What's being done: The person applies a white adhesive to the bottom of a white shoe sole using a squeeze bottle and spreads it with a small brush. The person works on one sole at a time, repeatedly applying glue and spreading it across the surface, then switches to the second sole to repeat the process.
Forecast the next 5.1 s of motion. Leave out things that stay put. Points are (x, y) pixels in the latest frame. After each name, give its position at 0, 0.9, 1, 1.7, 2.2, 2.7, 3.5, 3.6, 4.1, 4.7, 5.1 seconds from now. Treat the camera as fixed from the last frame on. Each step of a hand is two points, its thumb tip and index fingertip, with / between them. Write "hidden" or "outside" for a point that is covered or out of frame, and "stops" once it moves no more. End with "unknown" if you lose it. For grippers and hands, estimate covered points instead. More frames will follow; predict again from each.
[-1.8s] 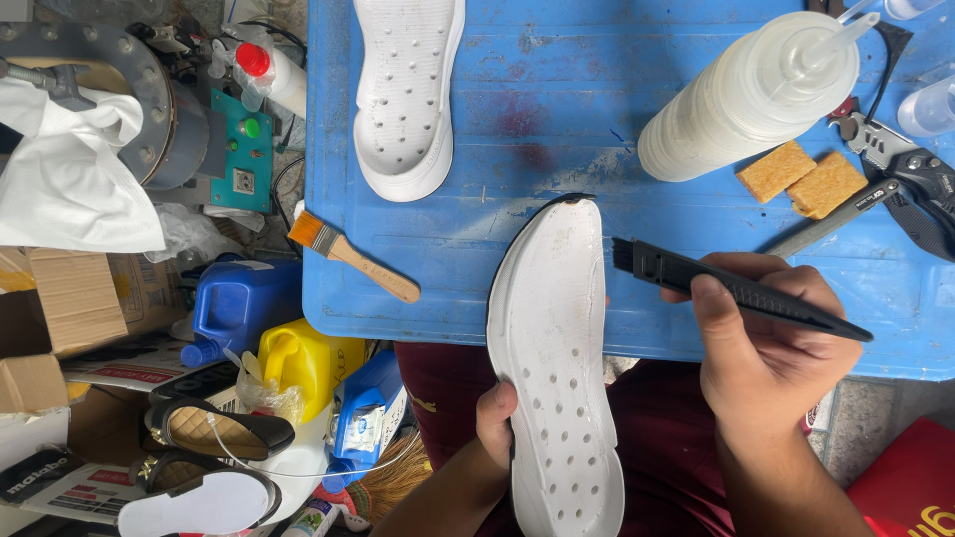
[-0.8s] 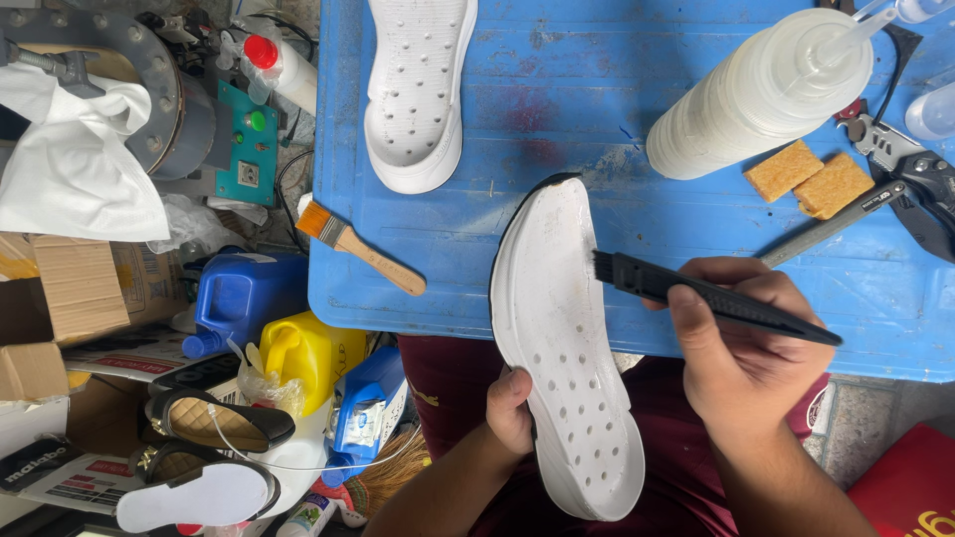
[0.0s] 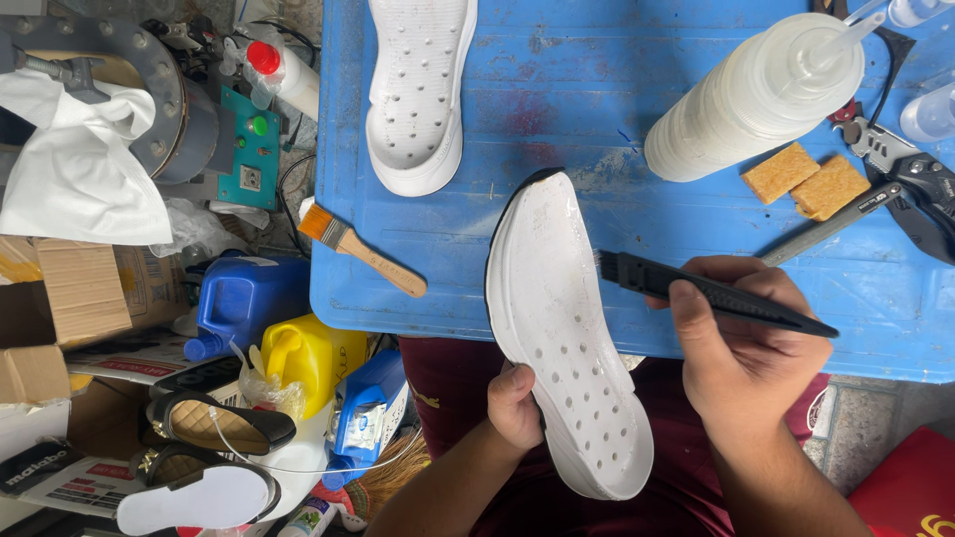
white shoe sole with black toe tip: (561, 336) (557, 325) (558, 325) (553, 320) (554, 318) (551, 312) (551, 312) (551, 311) (547, 308) (541, 304) (535, 298)
black brush: (716, 297) (716, 303) (733, 305) (712, 327) (729, 323) (726, 322) (715, 322) (732, 313) (736, 325) (728, 343) (739, 349)
left hand: (524, 371)/(580, 330) (524, 378)/(572, 326) (525, 377)/(572, 326) (515, 376)/(571, 328) (511, 366)/(569, 317) (505, 363)/(563, 309) (509, 365)/(566, 317) (510, 365)/(567, 317) (503, 358)/(560, 305) (488, 353)/(543, 275) (479, 335)/(539, 254)
right hand: (679, 291)/(698, 312) (687, 300)/(705, 321) (695, 297)/(716, 322) (679, 322)/(706, 349) (685, 316)/(711, 337) (689, 322)/(718, 338) (687, 320)/(710, 337) (694, 310)/(717, 330) (702, 325)/(728, 343) (693, 341)/(717, 355) (703, 344)/(736, 351)

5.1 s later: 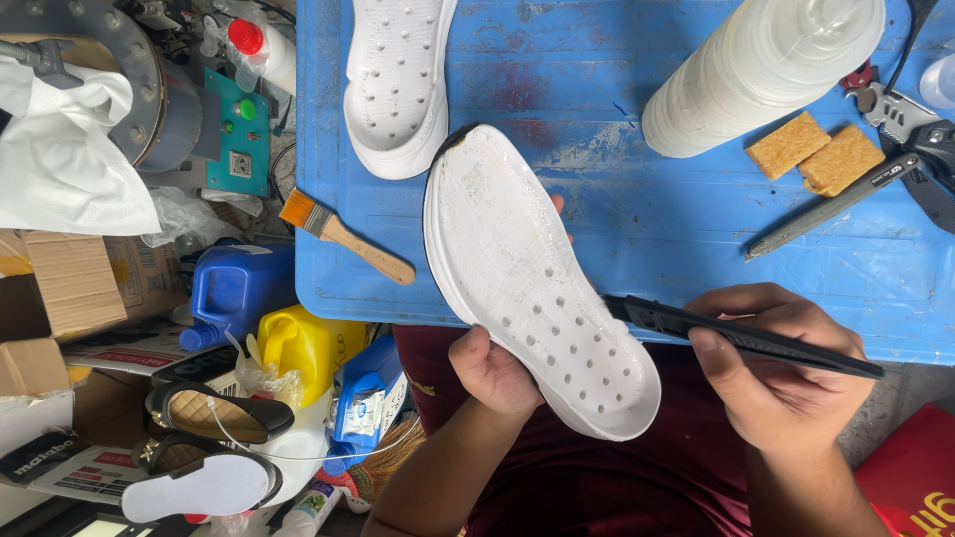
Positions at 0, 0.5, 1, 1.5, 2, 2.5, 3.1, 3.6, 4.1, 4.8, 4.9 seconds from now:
white shoe sole with black toe tip: (527, 288) (520, 283) (507, 278) (491, 275) (492, 272) (491, 283) (461, 315) (529, 334) (481, 317) (484, 246) (484, 241)
black brush: (739, 336) (722, 345) (739, 354) (744, 356) (724, 340) (771, 357) (878, 366) (735, 299) (678, 170) outside outside
tape-wrapped glue squeeze bottle: (758, 70) (758, 70) (758, 70) (758, 70) (758, 70) (758, 70) (758, 70) (758, 70) (749, 48) (850, 238) (862, 251)
left hand: (470, 329)/(531, 242) (458, 321)/(511, 231) (447, 319)/(475, 196) (442, 332)/(454, 199) (443, 333)/(492, 242) (441, 342)/(484, 238) (376, 365)/(460, 256) (472, 407)/(516, 315) (389, 332)/(518, 276) (425, 280)/(495, 225) (426, 280)/(497, 225)
right hand: (701, 331)/(736, 338) (682, 344)/(717, 353) (700, 350)/(736, 364) (702, 346)/(738, 361) (684, 338)/(719, 350) (728, 345)/(771, 356) (933, 366)/(878, 366) (773, 263)/(719, 266) (796, 59)/(701, 55) (904, 305)/(869, 216) (880, 323)/(875, 211)

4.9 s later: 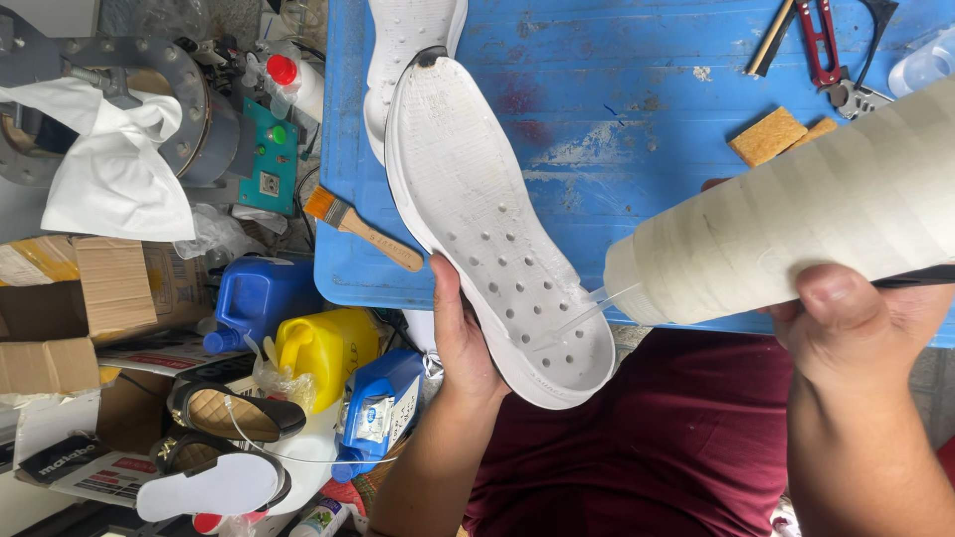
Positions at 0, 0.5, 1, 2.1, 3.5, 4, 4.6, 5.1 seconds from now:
white shoe sole with black toe tip: (485, 234) (486, 233) (477, 224) (431, 240) (461, 250) (476, 246) (454, 273) (420, 267)
black brush: (903, 280) (878, 277) (893, 294) (879, 308) (833, 319) (822, 289) (681, 236) (668, 187)
tape-wrapped glue squeeze bottle: (798, 218) (776, 212) (789, 229) (781, 253) (750, 262) (754, 235) (683, 133) (707, 64)
left hand: (432, 266)/(497, 222) (434, 271)/(499, 229) (425, 273)/(484, 224) (409, 327)/(456, 216) (440, 321)/(493, 226) (455, 320)/(498, 232) (450, 356)/(462, 236) (427, 348)/(434, 255)
right hand: (819, 281)/(820, 192) (780, 269)/(795, 196) (794, 288)/(805, 208) (803, 307)/(824, 240) (754, 315)/(760, 258) (788, 283)/(752, 232) (775, 99)/(688, 111) (762, 83)/(625, 106)

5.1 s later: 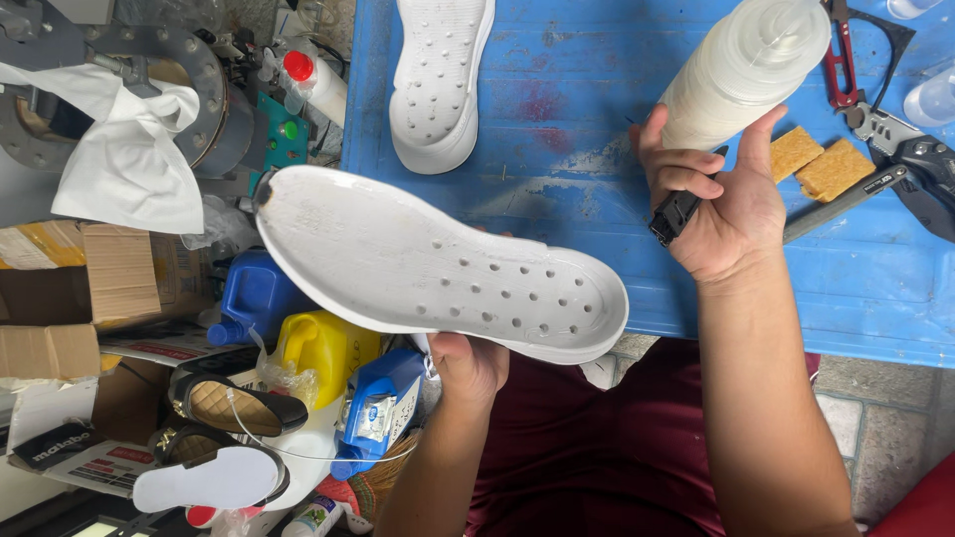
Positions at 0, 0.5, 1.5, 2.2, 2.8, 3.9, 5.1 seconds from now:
white shoe sole with black toe tip: (436, 268) (484, 256) (485, 246) (465, 255) (462, 272) (485, 332) (548, 365)
black brush: (686, 198) (790, 275) (746, 257) (735, 264) (737, 269) (760, 284) (763, 280)
left hand: (441, 350)/(449, 256) (473, 326)/(495, 259) (491, 315)/(498, 260) (507, 341)/(496, 275) (525, 341)/(492, 241) (588, 384)/(491, 268) (631, 385)/(527, 302)
right hand: (787, 99)/(647, 116) outside/(830, 217) (710, 262)/(744, 249) (706, 268)/(747, 262) (704, 269)/(748, 263) (716, 271)/(763, 278) (727, 270)/(772, 288)

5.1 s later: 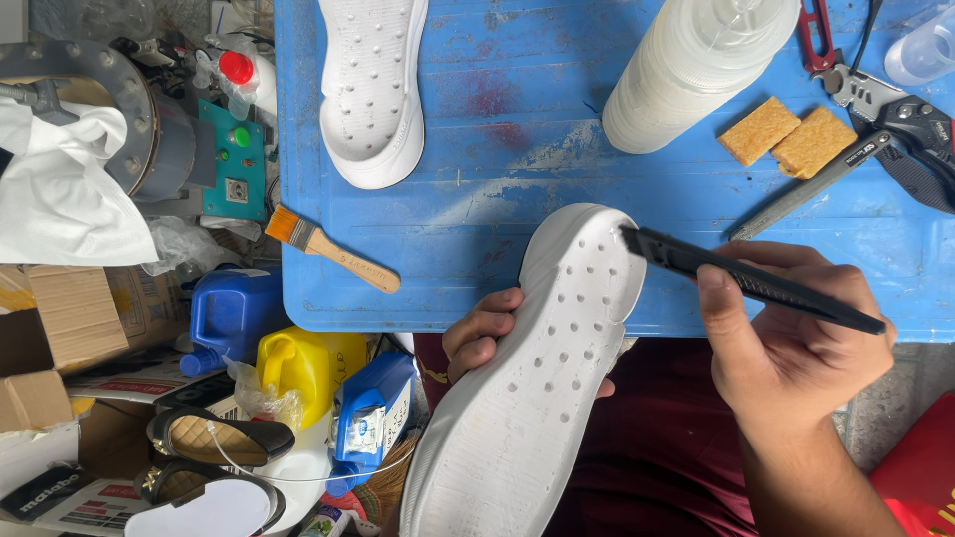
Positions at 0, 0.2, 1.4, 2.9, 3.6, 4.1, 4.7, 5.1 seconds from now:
white shoe sole with black toe tip: (530, 395) (535, 393) (584, 397) (599, 381) (598, 381) (599, 378) stops
black brush: (751, 280) (758, 287) (770, 202) (746, 292) (739, 289) (765, 272) (760, 267) (778, 280)
left hand: (620, 401)/(499, 334) (623, 392)/(504, 334) (541, 318)/(607, 326) (548, 385)/(560, 282) (549, 383)/(558, 284) (560, 386)/(560, 282) stops
right hand: (712, 271)/(762, 288) (712, 268)/(762, 295) (811, 225)/(779, 218) (702, 273)/(755, 278) (708, 277)/(757, 282) (732, 260)/(775, 283) (725, 256)/(773, 280) (737, 265)/(783, 289)

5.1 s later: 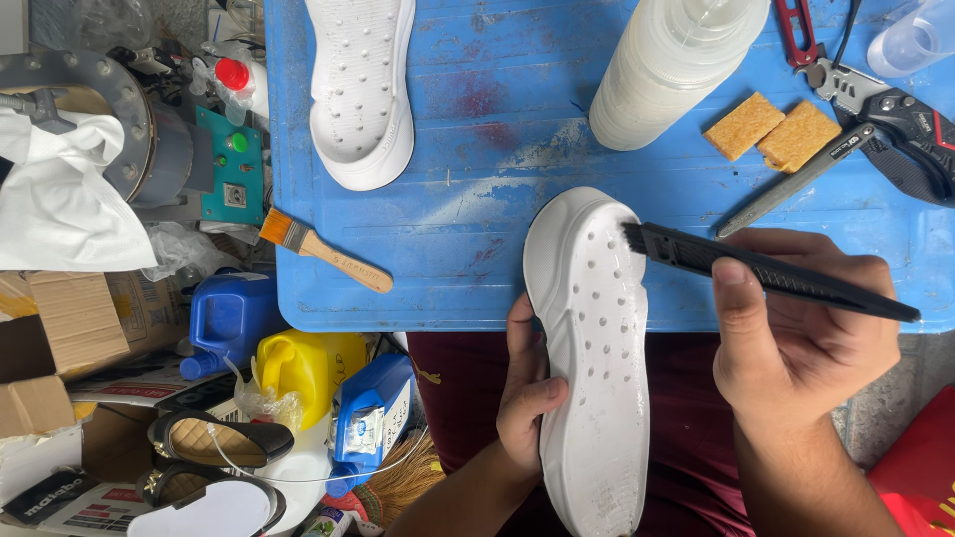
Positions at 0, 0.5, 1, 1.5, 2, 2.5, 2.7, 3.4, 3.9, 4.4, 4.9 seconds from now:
white shoe sole with black toe tip: (592, 370) (596, 366) (592, 365) (591, 361) (586, 358) (589, 360) (593, 359) (593, 361) (583, 350) stops
black brush: (766, 273) (742, 291) (721, 287) (740, 295) (722, 290) (710, 284) (730, 282) (706, 278) (738, 287) (716, 288) (754, 294)
left hand: (557, 388)/(550, 278) (558, 389)/(549, 280) (557, 386)/(545, 282) (557, 383)/(543, 281) (554, 382)/(541, 280) (558, 384)/(544, 280) (557, 380)/(546, 279) (550, 382)/(552, 275) (544, 360)/(539, 268) (552, 369)/(539, 275) (555, 367)/(540, 273)
right hand: (725, 259)/(772, 282) (708, 275)/(754, 293) (696, 276)/(738, 292) (704, 280)/(745, 303) (694, 278)/(738, 294) (681, 272)/(729, 282) (686, 262)/(737, 276) (675, 270)/(725, 274) (712, 289)/(754, 296) (687, 277)/(734, 284) (715, 282)/(759, 308)

